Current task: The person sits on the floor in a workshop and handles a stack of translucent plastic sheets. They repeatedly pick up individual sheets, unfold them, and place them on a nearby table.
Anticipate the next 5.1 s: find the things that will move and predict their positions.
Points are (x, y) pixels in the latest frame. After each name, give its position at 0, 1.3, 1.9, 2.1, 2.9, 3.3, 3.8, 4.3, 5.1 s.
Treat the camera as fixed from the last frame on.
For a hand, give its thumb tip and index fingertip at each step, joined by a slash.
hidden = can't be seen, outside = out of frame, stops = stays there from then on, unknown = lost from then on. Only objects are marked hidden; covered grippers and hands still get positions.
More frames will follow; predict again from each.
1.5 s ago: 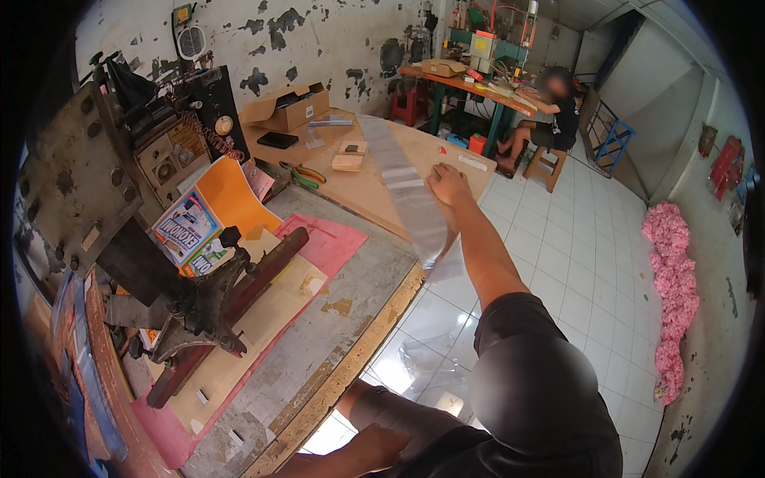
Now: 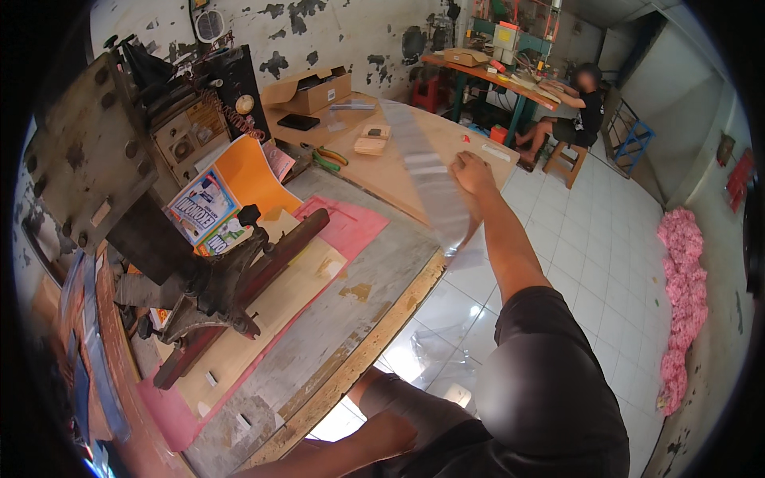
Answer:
left hand: (416, 444)/(396, 441) (419, 443)/(397, 441) (411, 443)/(397, 441) (412, 443)/(397, 441) (413, 429)/(414, 425) (415, 423)/(416, 418) (419, 430)/(422, 418) (119, 417)/(152, 441) (175, 435)/(199, 450)
right hand: (454, 164)/(460, 154) (454, 163)/(460, 154) (453, 164)/(458, 154) (454, 164)/(460, 154) (461, 160)/(466, 151) (460, 159)/(464, 150) (457, 160)/(463, 151) (442, 180)/(438, 169) (239, 443)/(242, 474)

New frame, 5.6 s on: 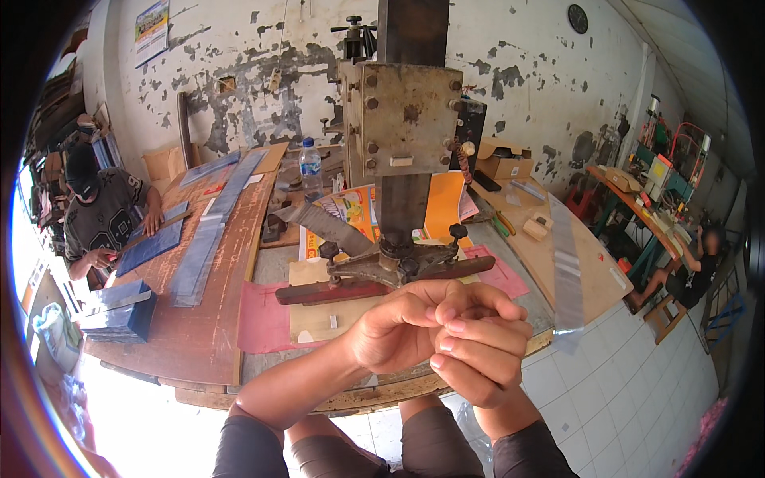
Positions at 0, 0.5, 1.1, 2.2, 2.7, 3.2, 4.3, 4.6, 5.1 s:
left hand: (434, 306)/(433, 328) (442, 311)/(440, 330) (443, 314)/(442, 331) (492, 367)/(522, 363) (491, 368)/(515, 368) (487, 371)/(513, 380) (488, 371)/(511, 381) (489, 372)/(509, 381) (485, 357)/(525, 373)
right hand: (445, 348)/(429, 357) (433, 337)/(436, 366) (437, 339)/(438, 363) (518, 388)/(544, 371) (521, 385)/(547, 374) (522, 387)/(541, 379) (521, 386)/(541, 379) stops

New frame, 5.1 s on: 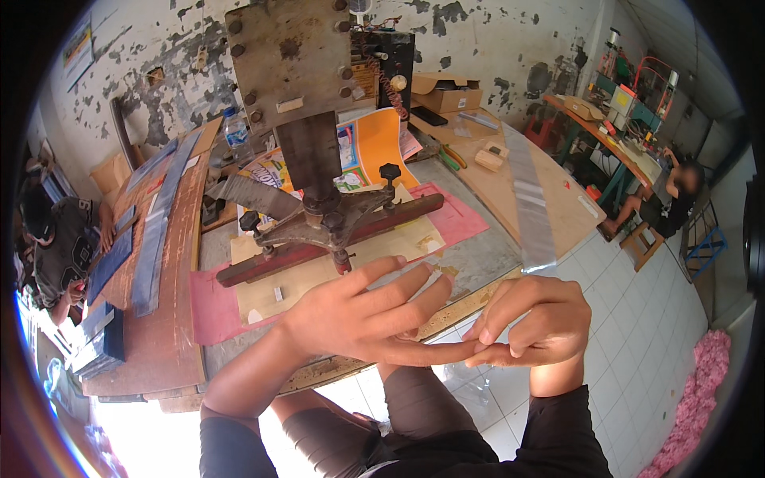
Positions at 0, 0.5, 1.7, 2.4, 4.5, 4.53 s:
left hand: (431, 319)/(480, 338) (428, 317)/(487, 343) (278, 249)/(264, 247) (203, 318)/(196, 316) (153, 279)/(138, 280) (153, 278)/(139, 279)
right hand: (470, 361)/(508, 348) (470, 361)/(519, 347) (443, 310)/(444, 296) (456, 319)/(446, 299) (458, 328)/(449, 305) (459, 328)/(451, 305)

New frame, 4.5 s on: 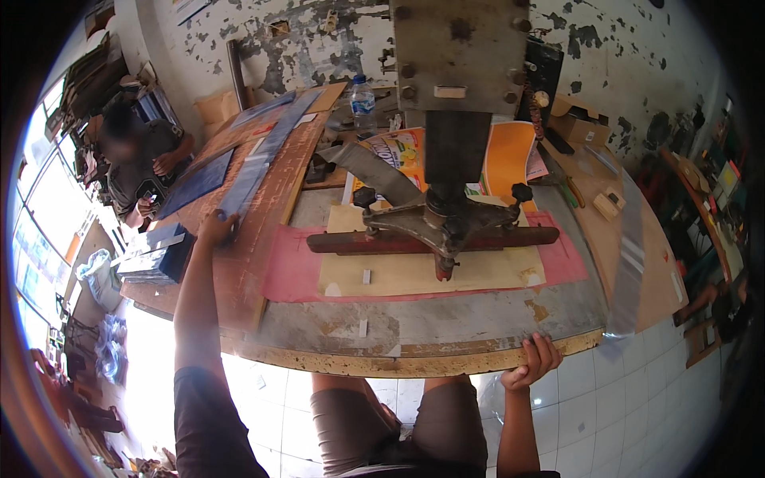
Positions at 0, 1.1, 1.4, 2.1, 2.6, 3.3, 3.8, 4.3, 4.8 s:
long translucent plastic sheet: (256, 157) (250, 149) (237, 120) (126, 277) (235, 424) (249, 430) (190, 440) (230, 448) (259, 452)
left hand: (234, 217)/(218, 212) (203, 154)/(202, 153) (181, 121)/(178, 113) (60, 244)/(62, 216) unknown
right hand: (523, 369)/(524, 343) (521, 362)/(524, 338) (523, 361)/(525, 336) (502, 374)/(500, 357) (253, 350)/(241, 353) (269, 454)/(265, 452) (282, 433)/(282, 434) (284, 444)/(284, 430) (293, 457)/(294, 450)

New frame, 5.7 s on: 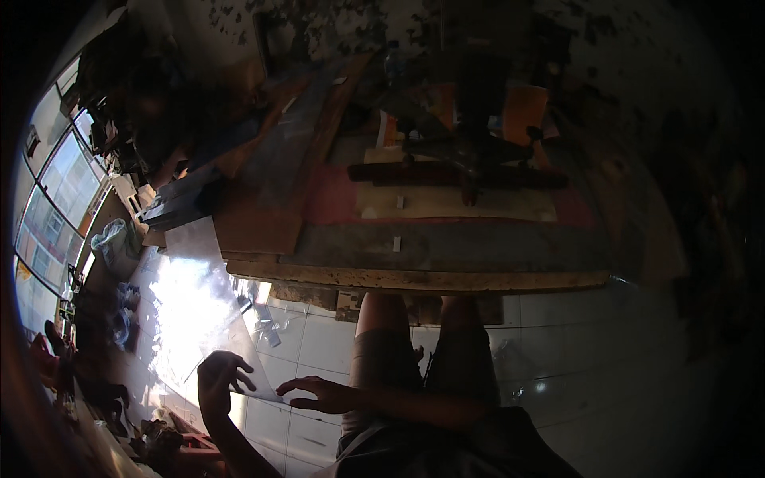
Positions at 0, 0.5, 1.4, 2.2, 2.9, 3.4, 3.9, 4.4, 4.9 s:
long translucent plastic sheet: (233, 341) (291, 296) (440, 332) (491, 343) (505, 320) (505, 319) (508, 320) (499, 317) (498, 326)
left hand: (231, 361)/(239, 360) (255, 265)/(281, 252) (433, 347)/(444, 333) (460, 379)/(461, 379) (465, 361)/(463, 353) (462, 364)/(460, 355) (463, 365)/(463, 357) (471, 347)/(468, 340) (451, 330)/(453, 320)
right hand: (292, 405)/(280, 385) (324, 375)/(317, 347) (438, 401)/(444, 396) (500, 336)/(503, 316) (502, 320)/(528, 290) (503, 315)/(528, 294) (505, 317)/(529, 295) (515, 317)/(519, 298) (508, 336)/(506, 334)

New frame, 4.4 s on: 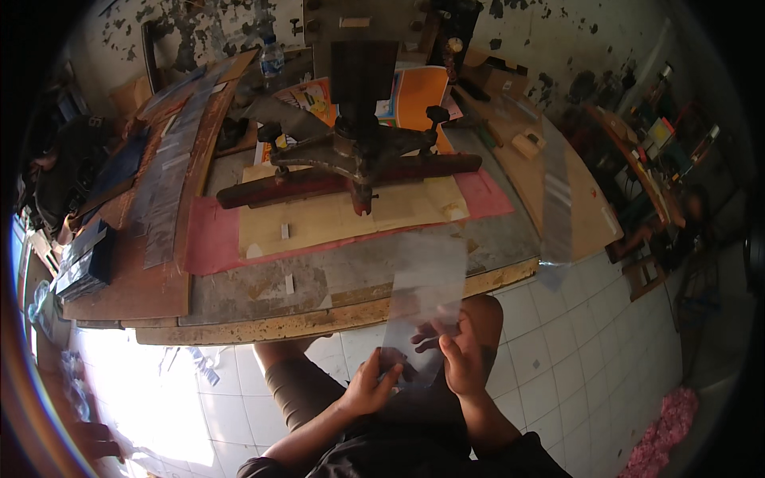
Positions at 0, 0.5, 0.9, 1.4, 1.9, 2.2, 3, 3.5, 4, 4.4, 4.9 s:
long translucent plastic sheet: (422, 335) (424, 340) (485, 340) (528, 379) (464, 429) (533, 445) (569, 422) (510, 417) (453, 423) (467, 411) (390, 287)
left hand: (400, 368)/(396, 360) (374, 353)/(374, 341) (410, 359)/(408, 338) (445, 405)/(444, 395) (471, 424)/(462, 415) (510, 459)/(509, 446) (514, 439)/(507, 426) (484, 434)/(478, 423) (450, 421)/(449, 402) (393, 439)/(396, 429) (371, 394)/(368, 376)
right hand: (440, 336)/(441, 312) (437, 350)/(434, 347) (516, 340)/(514, 329) (609, 370)/(615, 355) (478, 394)/(479, 394) (626, 395)/(629, 382) (671, 410)/(671, 402) (575, 373)/(571, 368) (481, 385)/(475, 380) (538, 380)/(542, 362) (406, 320)/(388, 297)

